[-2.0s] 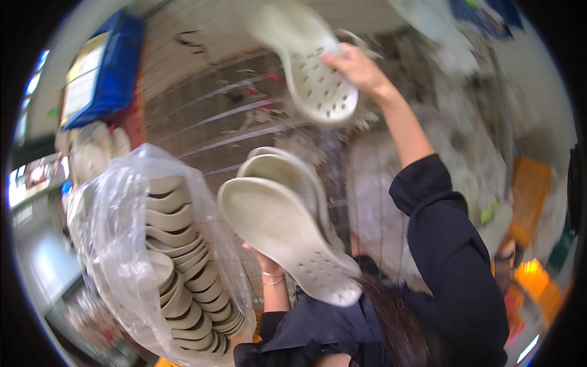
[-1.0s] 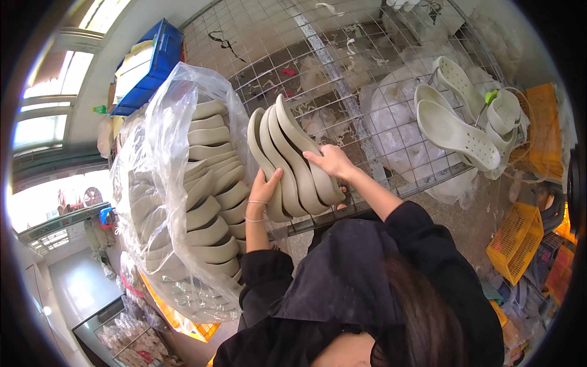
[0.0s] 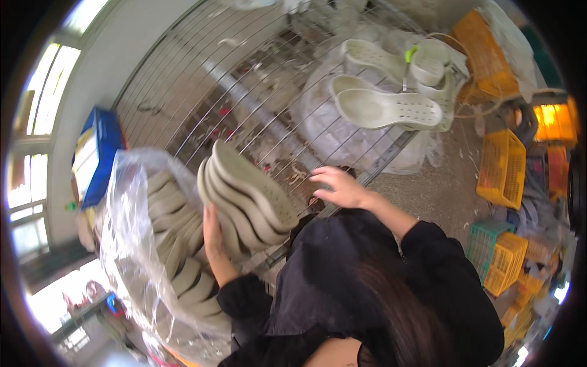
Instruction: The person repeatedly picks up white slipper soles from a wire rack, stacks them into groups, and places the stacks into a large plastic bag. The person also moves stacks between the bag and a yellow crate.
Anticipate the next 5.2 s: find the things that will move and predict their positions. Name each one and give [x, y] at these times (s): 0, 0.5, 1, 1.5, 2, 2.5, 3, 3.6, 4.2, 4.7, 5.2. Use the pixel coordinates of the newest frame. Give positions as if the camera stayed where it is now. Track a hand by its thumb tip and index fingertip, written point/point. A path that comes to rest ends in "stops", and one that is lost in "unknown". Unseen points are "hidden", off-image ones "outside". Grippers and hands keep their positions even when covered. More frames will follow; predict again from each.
stack of off-white slipper soles: [237, 206] [243, 213] [240, 210] [246, 214] [263, 196] [274, 184] [263, 192] [261, 191] [255, 197] [274, 202] [265, 193]
off-white perforated slipper sole: [255, 183] [252, 191] [251, 193] [254, 195] [277, 175] [286, 164] [276, 167] [275, 166] [267, 180] [279, 193] [271, 187]
nested pair of off-white soles: [385, 106] [379, 109] [329, 115] [298, 119] stops
green air blow gun: [410, 55] [410, 55] [410, 55] [408, 63] outside [327, 107] [346, 62] [350, 17] stops
off-white perforated slipper sole: [374, 58] [374, 58] [374, 58] [374, 58] [374, 58] [374, 58] [374, 58] [375, 63] [284, 85] [292, 165] [294, 154]
off-white perforated slipper sole: [218, 213] [221, 222] [218, 220] [226, 225] [246, 208] [256, 194] [241, 203] [238, 208] [237, 217] stops
left hand: [210, 202]/[215, 195] [236, 218]/[224, 220] [232, 217]/[223, 221] [245, 216]/[223, 223] [260, 205]/[248, 205] [269, 192]/[237, 193] [281, 188]/[244, 200] [282, 184]/[254, 208] [262, 189]/[236, 206] [292, 198]/[264, 201] [259, 195]/[256, 196]
right hand: [317, 191]/[314, 174] [392, 132]/[382, 92] [322, 120]/[321, 124] [410, 52]/[405, 50] outside [369, 119]/[370, 116] [363, 60]/[356, 58] [386, 79]/[387, 58] [323, 80]/[313, 80] [318, 181]/[314, 165] [308, 148]/[311, 153]

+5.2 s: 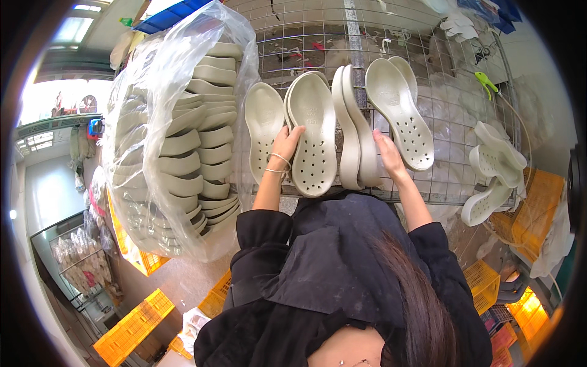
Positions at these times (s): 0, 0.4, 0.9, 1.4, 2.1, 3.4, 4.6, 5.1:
stack of off-white slipper soles: [303, 133] [300, 132] [303, 127] [304, 128] [304, 109] [369, 173] [108, 176] [130, 172]
off-white perforated slipper sole: [356, 127] [347, 129] [321, 121] [317, 123] [340, 114] [369, 183] [111, 181] [136, 132]
off-white perforated slipper sole: [265, 131] [262, 130] [261, 132] [306, 125] stops
large clear plastic bag of soles: [179, 133] [179, 133] [179, 133] [179, 133] [179, 133] [179, 133] [162, 147] [156, 138]
left hand: [299, 130]/[294, 130] [278, 140]/[251, 128] [276, 151]/[271, 142] [236, 150]/[242, 152] [254, 136]/[276, 122] [193, 100]/[157, 85] [78, 189]/[76, 180] [74, 177]/[70, 171]
right hand: [370, 133]/[367, 139] [350, 142]/[353, 135] [326, 117]/[316, 120] [319, 121]/[312, 123] [356, 152]/[339, 134] [395, 230]/[422, 200] [108, 174]/[100, 132] [145, 205]/[131, 166]

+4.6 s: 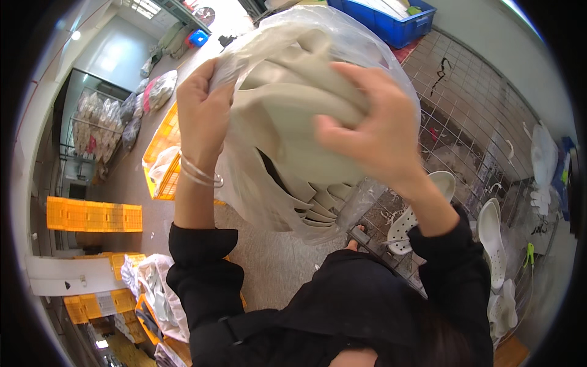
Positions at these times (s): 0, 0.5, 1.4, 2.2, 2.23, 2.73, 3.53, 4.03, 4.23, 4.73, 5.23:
stack of off-white slipper soles: [298, 115] [289, 125] [313, 145] [342, 140] [342, 140] [342, 140] [342, 140] [342, 140] [342, 140] [342, 140] hidden
nested pair of off-white soles: [493, 243] [493, 243] [493, 243] [480, 250] [475, 247] [490, 246] [477, 252] [486, 267] [491, 276] [489, 272] outside
off-white perforated slipper sole: [298, 124] [335, 101] hidden hidden hidden hidden hidden hidden hidden hidden hidden
off-white perforated slipper sole: [420, 211] [420, 211] [420, 211] [438, 222] [439, 220] [456, 221] [453, 227] [463, 210] [460, 215] stops
off-white perforated slipper sole: [511, 302] [511, 302] [511, 302] [511, 302] [511, 302] [500, 271] [476, 263] [478, 271] [481, 272] [473, 258] outside
two overlapping off-white soles: [503, 310] [503, 310] [503, 310] [503, 310] [503, 310] [503, 310] [503, 310] [492, 325] [488, 319] [498, 305] outside
large clear plastic bag of soles: [307, 124] [310, 112] [334, 128] stops
left hand: [223, 78]/[225, 66] [241, 62]/[231, 50] [181, 124]/[173, 110] [443, 210]/[440, 209] [446, 210]/[444, 213] [470, 232]/[465, 214] [459, 248]/[457, 225] [471, 242]/[474, 203] [473, 261]/[480, 217] [471, 245]/[470, 207] outside/[477, 356]
right hand: [327, 124]/[344, 72] [272, 168]/[303, 123] [300, 163]/[297, 146] [479, 257]/[474, 255] [480, 259]/[475, 257] [483, 285]/[487, 276] [464, 267]/[463, 268] [476, 331]/[474, 338] [472, 332]/[470, 334] [497, 306]/[494, 302] outside

